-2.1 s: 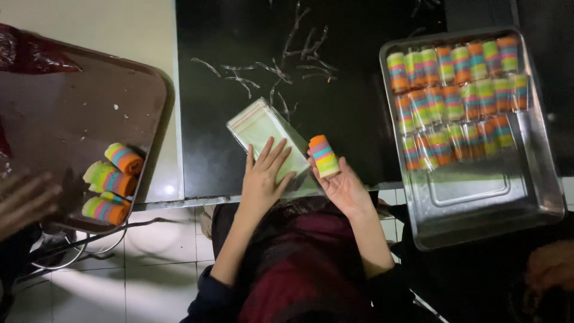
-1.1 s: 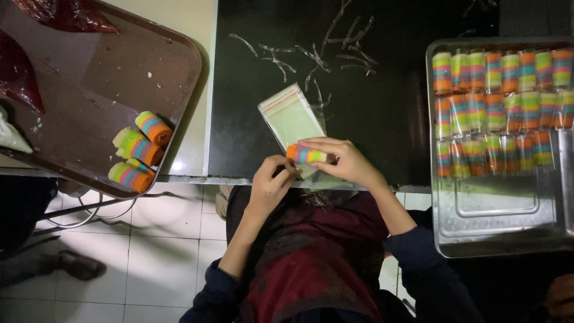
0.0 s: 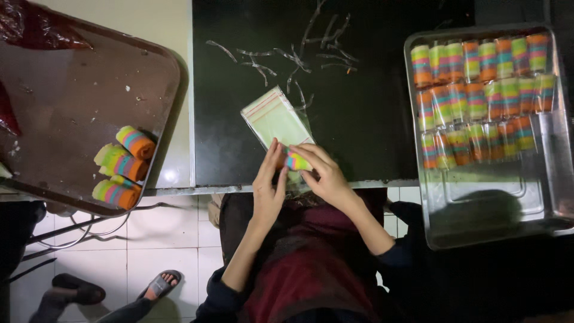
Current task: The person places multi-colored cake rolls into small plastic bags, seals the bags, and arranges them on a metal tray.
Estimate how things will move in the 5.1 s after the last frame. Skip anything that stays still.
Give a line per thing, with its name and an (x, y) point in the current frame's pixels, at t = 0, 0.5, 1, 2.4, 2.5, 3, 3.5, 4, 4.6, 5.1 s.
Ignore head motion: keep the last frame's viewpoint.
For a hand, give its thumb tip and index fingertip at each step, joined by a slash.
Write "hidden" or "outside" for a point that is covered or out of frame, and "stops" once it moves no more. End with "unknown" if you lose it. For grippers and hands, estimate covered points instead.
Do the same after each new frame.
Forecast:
clear plastic wrapper: (300, 177) (298, 172) (295, 169) (297, 168) (296, 168) (298, 169) (299, 168) (300, 168) (297, 165) (299, 160)
left hand: (287, 168)/(281, 143) (292, 166)/(292, 147) (289, 159)/(288, 149) (290, 165)/(290, 150) (291, 165)/(291, 150) (287, 158)/(294, 141) (291, 157)/(293, 151) (291, 154)/(292, 152) (296, 167)/(293, 151) (292, 154)/(288, 153)
right hand: (300, 171)/(291, 148) (296, 171)/(290, 143) (295, 164)/(291, 150) (301, 171)/(300, 167) (300, 171)/(299, 168) (297, 164)/(297, 160) (299, 154)/(297, 148) (297, 167)/(294, 145) (300, 165)/(297, 146) (299, 160)/(295, 146)

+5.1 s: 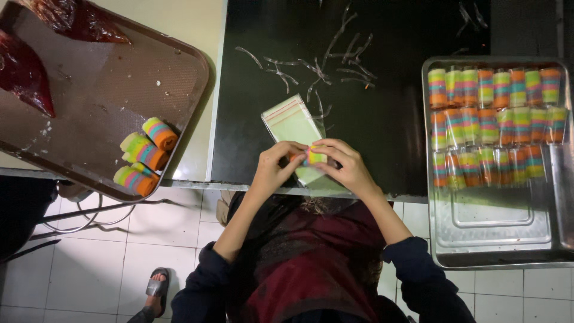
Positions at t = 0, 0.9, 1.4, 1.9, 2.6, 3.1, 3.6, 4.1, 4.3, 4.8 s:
rainbow cake roll: (310, 157) (308, 157) (310, 149) (308, 151) (309, 150) (311, 144) (313, 142) (312, 139) (313, 134) (309, 156)
clear plastic wrapper: (313, 165) (311, 164) (311, 154) (310, 153) (311, 152) (313, 145) (315, 143) (314, 140) (315, 135) (313, 162)
left hand: (307, 158)/(303, 157) (301, 157)/(300, 158) (300, 163)/(309, 153) (307, 160)/(310, 147) (309, 157)/(312, 141) (305, 153)/(313, 135) (312, 145)/(311, 134) (299, 125)/(300, 108) (280, 135)/(282, 118) (304, 150)/(313, 132)
right hand: (313, 165)/(311, 151) (312, 163)/(309, 149) (311, 152)/(311, 137) (320, 145)/(316, 131) (315, 160)/(313, 140) (312, 153)/(317, 134) (317, 150)/(320, 131) (311, 149)/(318, 130) (314, 145)/(318, 124) (325, 145)/(312, 151)

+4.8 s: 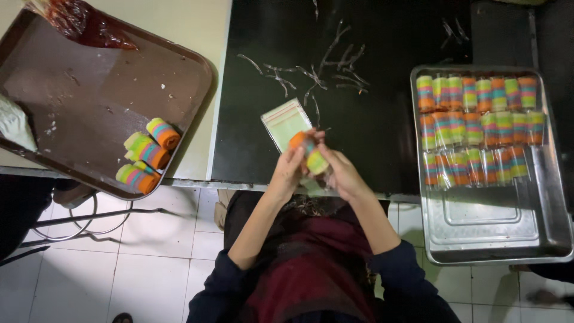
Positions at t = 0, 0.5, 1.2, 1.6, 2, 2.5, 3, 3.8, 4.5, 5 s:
rainbow cake roll: (309, 153) (291, 153) (291, 158) (296, 162) (299, 155) (328, 173) (561, 181) (533, 169) stops
clear plastic wrapper: (312, 159) (296, 159) (293, 163) (298, 166) (301, 159) (328, 176) (561, 181) (533, 169) stops
clear plastic wrapper: hidden hidden hidden hidden hidden hidden hidden (323, 169) (335, 209) (333, 183)
clear plastic wrapper: hidden hidden hidden hidden hidden hidden hidden hidden (340, 217) (346, 182)
thin clear peel-off strip: hidden hidden (318, 194) (336, 150) (343, 148) stops
left hand: (303, 149)/(311, 133) (295, 145)/(299, 140) (287, 149)/(300, 142) (289, 151)/(303, 146) (292, 148)/(297, 138) (331, 163)/(308, 134) (381, 180)/(375, 151) (311, 165)/(309, 150) (300, 197)/(307, 198) (332, 185)/(328, 173)
right hand: (323, 146)/(310, 152) (316, 177)/(312, 174) (342, 198)/(336, 203) (350, 158)/(339, 147) (314, 175)/(314, 162) (327, 180)/(339, 155) (538, 178)/(561, 167) (365, 213)/(361, 205) (354, 209)/(355, 184) (360, 207)/(363, 188)

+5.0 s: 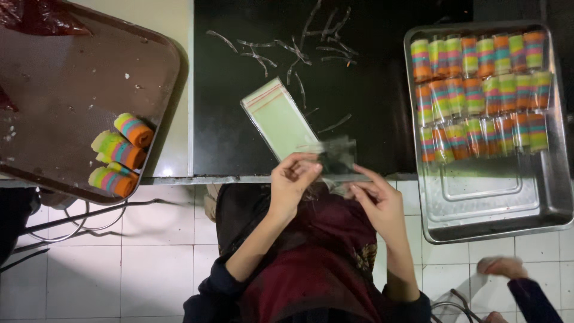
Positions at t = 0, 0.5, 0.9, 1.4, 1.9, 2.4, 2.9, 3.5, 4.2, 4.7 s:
rainbow cake roll: (134, 129) (134, 129) (134, 129) (134, 129) (134, 129) (134, 129) (134, 129) (142, 121) (216, 89) (279, 112)
clear plastic wrapper: (323, 166) (301, 158) (308, 184) (310, 187) (271, 190) (232, 191) (189, 200) (170, 208) (211, 171) (252, 112)
clear plastic wrapper: (338, 161) (352, 140) (353, 87) stops
thin clear peel-off strip: hidden hidden hidden (306, 174) (352, 62) (312, 33) hidden hidden hidden (336, 51)
left hand: (322, 168)/(317, 155) (297, 160)/(294, 153) (314, 181)/(309, 167) (309, 186)/(306, 176) (270, 177)/(266, 170) (235, 183)/(233, 179) (189, 199)/(196, 196) (168, 213)/(178, 209) (180, 164)/(189, 162) (238, 112)/(245, 108)
right hand: (353, 189)/(355, 168) (366, 148)/(380, 128) (307, 170)/(302, 162) (307, 166)/(308, 167) (366, 41)/(363, 41) (321, 30)/(314, 1) (158, 129)/(147, 113) (133, 128)/(130, 101) (209, 79)/(196, 82) (268, 132)/(256, 97)

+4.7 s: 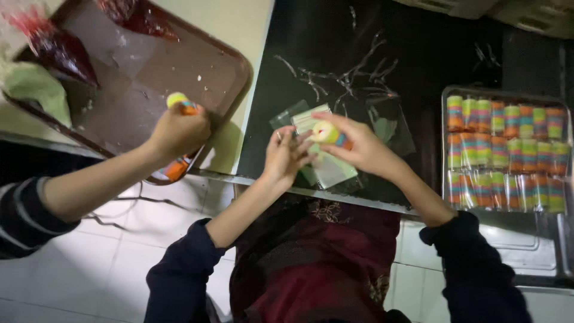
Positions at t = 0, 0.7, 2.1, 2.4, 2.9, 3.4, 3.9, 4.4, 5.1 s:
rainbow cake roll: (331, 135) (347, 154) (346, 189) (341, 192) (342, 175) (306, 167) (298, 176) (297, 177) (286, 178)
clear plastic wrapper: (298, 133) (333, 170) (334, 199) (335, 202) (335, 185) (299, 155) (296, 166) (295, 168) (288, 166)
left hand: (285, 130)/(291, 128) (319, 139)/(333, 138) (322, 170)/(325, 148) (340, 191)/(335, 155) (315, 170)/(313, 143) (308, 183)/(304, 160) (301, 178)/(293, 155) (300, 176)/(289, 160) (288, 172)/(279, 167)
right hand: (319, 150)/(315, 119) (343, 166)/(342, 133) (348, 207)/(337, 181) (346, 208)/(338, 181) (350, 190)/(346, 187) (314, 164)/(304, 154) (310, 178)/(302, 165) (311, 181)/(305, 167) (291, 192)/(292, 177)

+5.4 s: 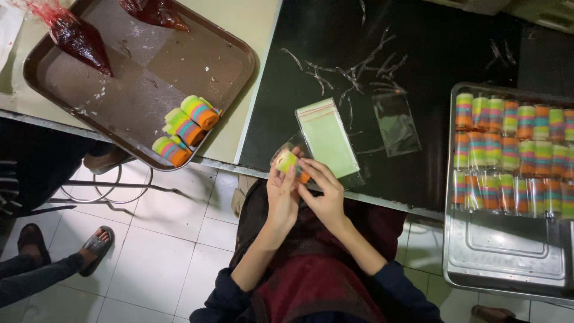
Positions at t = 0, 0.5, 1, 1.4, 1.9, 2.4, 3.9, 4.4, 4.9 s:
rainbow cake roll: (292, 166) (283, 171) (293, 169) (299, 168) (310, 167) (309, 165) (309, 173) (428, 193) outside
clear plastic wrapper: (291, 156) (284, 162) (293, 159) (300, 161) (310, 165) (309, 163) (309, 171) (429, 190) outside
left hand: (296, 164)/(288, 150) (291, 163)/(282, 153) (302, 172)/(287, 156) (309, 175)/(293, 154) (322, 180)/(306, 154) (318, 178)/(305, 156) (319, 179)/(289, 149) (321, 178)/(306, 148) (314, 172)/(314, 155)
right hand: (297, 180)/(298, 163) (294, 188)/(295, 170) (294, 181)/(300, 158) (304, 180)/(306, 159) (311, 182)/(318, 159) (315, 182)/(316, 157) (317, 188)/(323, 168) (430, 211)/(436, 198) outside

